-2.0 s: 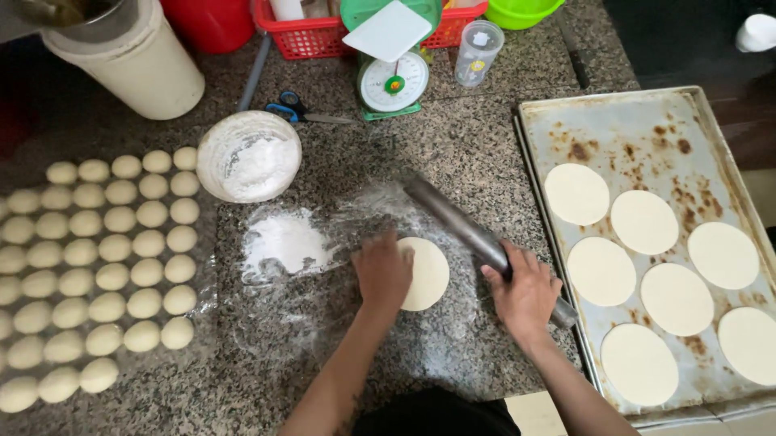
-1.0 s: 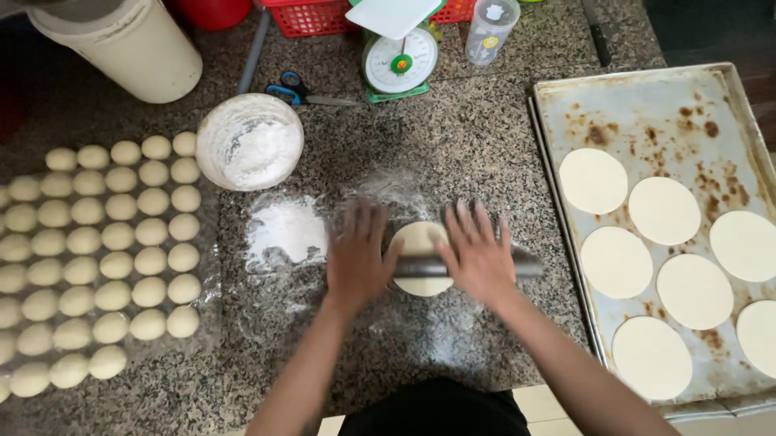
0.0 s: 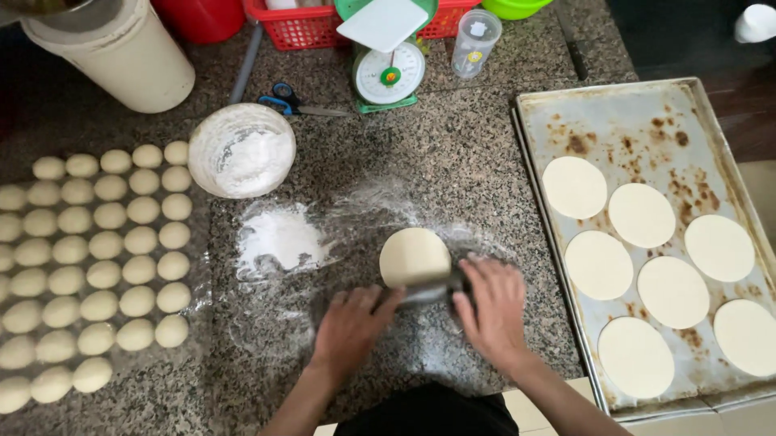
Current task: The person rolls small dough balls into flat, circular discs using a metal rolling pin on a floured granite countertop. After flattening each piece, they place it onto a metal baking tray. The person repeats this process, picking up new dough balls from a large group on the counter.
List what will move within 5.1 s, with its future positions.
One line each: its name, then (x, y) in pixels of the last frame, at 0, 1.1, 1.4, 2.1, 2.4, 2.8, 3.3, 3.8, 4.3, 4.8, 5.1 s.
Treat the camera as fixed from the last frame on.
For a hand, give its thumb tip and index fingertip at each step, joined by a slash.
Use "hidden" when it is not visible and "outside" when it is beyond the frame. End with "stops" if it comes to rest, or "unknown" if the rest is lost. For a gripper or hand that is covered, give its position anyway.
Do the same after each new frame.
metal rolling pin: (421, 294) (339, 240) (339, 240) hidden hidden hidden hidden (334, 236) stops
flat dough disc: (415, 262) (456, 263) (535, 278) (680, 200) (696, 177) (702, 174) (718, 165) (687, 188) stops
small round piece of dough: (48, 168) (48, 168) (48, 168) (48, 168) (48, 168) (48, 168) (48, 168) (48, 168) (48, 168) (69, 178) (80, 183)
left hand: (381, 316)/(399, 284) (461, 273)/(460, 254) (515, 238)/(498, 229) (654, 194)/(637, 184) (661, 177)/(658, 167) (671, 167)/(671, 154) (582, 197)/(587, 181) (340, 258)/(330, 242) (95, 304)/(94, 286) (64, 183)/(53, 166) (88, 191)/(75, 161)
right hand: (457, 292)/(463, 261) (472, 270)/(461, 261) (564, 253)/(508, 240) (685, 201)/(666, 213) (709, 189)/(693, 196) (701, 201)/(693, 207) (648, 175)/(676, 153) (512, 185)/(512, 160) (269, 267)/(266, 231) (227, 259)/(225, 232) (226, 250)/(225, 227)

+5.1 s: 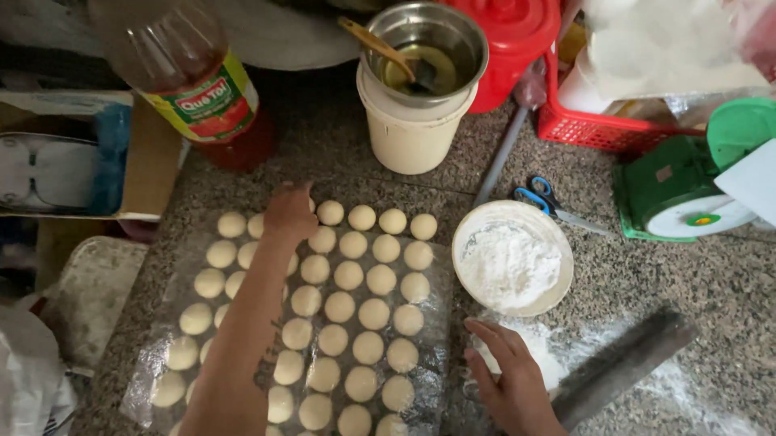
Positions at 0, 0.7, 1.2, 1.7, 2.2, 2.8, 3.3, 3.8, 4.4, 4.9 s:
metal rolling pin: (606, 379) (593, 390) (703, 435) outside outside outside outside outside outside outside
small round piece of dough: (303, 206) (371, 319) (489, 431) outside outside outside outside outside outside outside
left hand: (312, 219)/(307, 185) (378, 325)/(384, 300) (506, 432)/(502, 409) outside outside outside outside outside/(670, 401) (660, 421)/(651, 380) outside
right hand: (471, 355)/(468, 324) (606, 404)/(582, 351) outside/(692, 415) outside outside outside outside outside outside outside

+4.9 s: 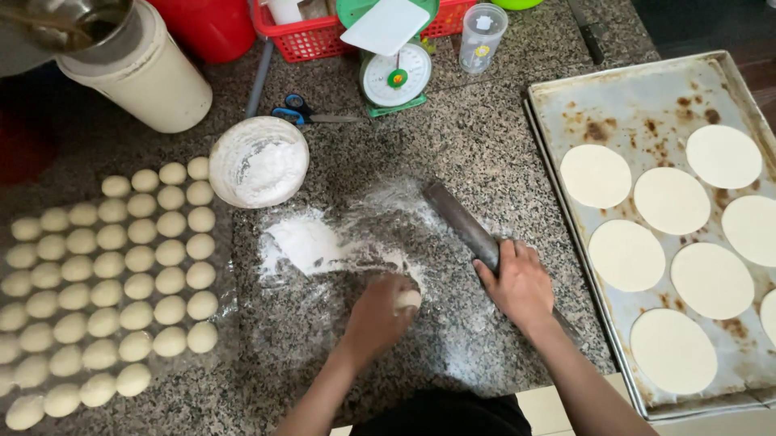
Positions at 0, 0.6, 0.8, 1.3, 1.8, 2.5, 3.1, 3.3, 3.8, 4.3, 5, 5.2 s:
metal rolling pin: (497, 260) (493, 253) (498, 258) (428, 282) (415, 264) (476, 257) (466, 263) (430, 283) (413, 264) (426, 312) (461, 259) (428, 302)
small round piece of dough: (406, 299) (409, 301) (410, 302) (399, 298) (400, 288) (403, 293) (387, 293) (400, 297) (399, 284) (401, 288) stops
left hand: (415, 300)/(408, 283) (438, 255)/(417, 222) (426, 243)/(402, 214) (393, 285)/(382, 258) (375, 228)/(351, 196) (401, 289)/(391, 263) (426, 320)/(405, 280) (396, 310)/(385, 277) (377, 221)/(354, 186) (381, 335)/(386, 304) (387, 294)/(384, 280) (385, 314)/(375, 284)
right hand: (476, 268)/(501, 260) (476, 267)/(502, 251) (481, 274)/(510, 259) (427, 300)/(432, 276) (392, 235)/(407, 203) (463, 278)/(468, 247) (456, 277)/(467, 241) (431, 298)/(429, 268) (397, 227)/(413, 188) (442, 332)/(425, 300) (457, 282)/(458, 251) (437, 317)/(424, 289)

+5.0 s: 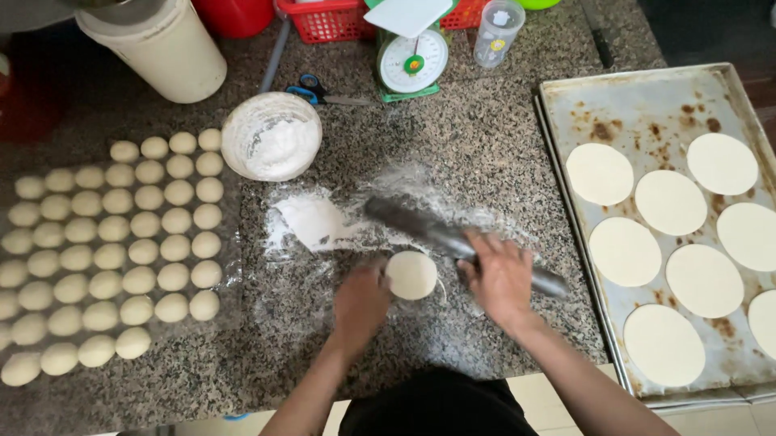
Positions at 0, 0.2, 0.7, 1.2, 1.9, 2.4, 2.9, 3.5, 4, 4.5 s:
metal rolling pin: (466, 247) (431, 286) (423, 238) (437, 291) (480, 233) (434, 258) (436, 273) (512, 239) (454, 256) (434, 233)
small round piece of dough: (411, 275) (409, 273) (409, 260) (410, 265) (426, 271) (417, 259) (417, 259) (422, 272) (422, 261) (421, 248)
left hand: (391, 277)/(388, 263) (389, 296)/(380, 266) (376, 190)/(364, 159) (386, 303)/(392, 273) (405, 265)/(401, 253) (397, 227)/(383, 201) (397, 279)/(387, 241) (432, 248)/(411, 238) (389, 264)/(382, 237) (388, 180)/(373, 149)
right hand: (460, 269)/(464, 239) (439, 302)/(428, 274) (412, 193)/(430, 163) (448, 308)/(437, 274) (473, 255)/(482, 225) (429, 233)/(439, 201) (428, 281)/(441, 241) (502, 259)/(517, 230) (457, 281)/(456, 249) (426, 190)/(444, 160)

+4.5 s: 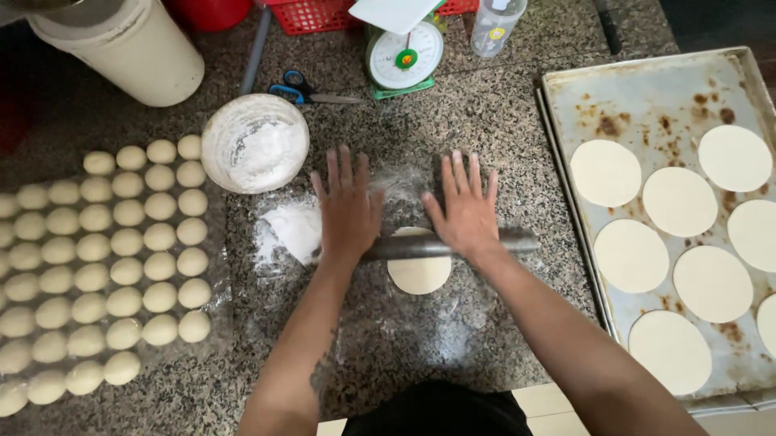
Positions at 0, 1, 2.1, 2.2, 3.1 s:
metal rolling pin: (432, 246) (518, 244) (446, 264) (444, 283) (528, 239)
small round piece of dough: (418, 260) (429, 285) (435, 270) (432, 274) (469, 284)
left hand: (382, 191)/(364, 158) (442, 262)/(423, 260) (399, 226)/(391, 195) (405, 266)/(398, 232) (463, 276)/(456, 270)
right hand: (422, 200)/(441, 165) (507, 259)/(526, 233) (444, 233)/(466, 196) (441, 272)/(457, 231) (519, 253)/(539, 222)

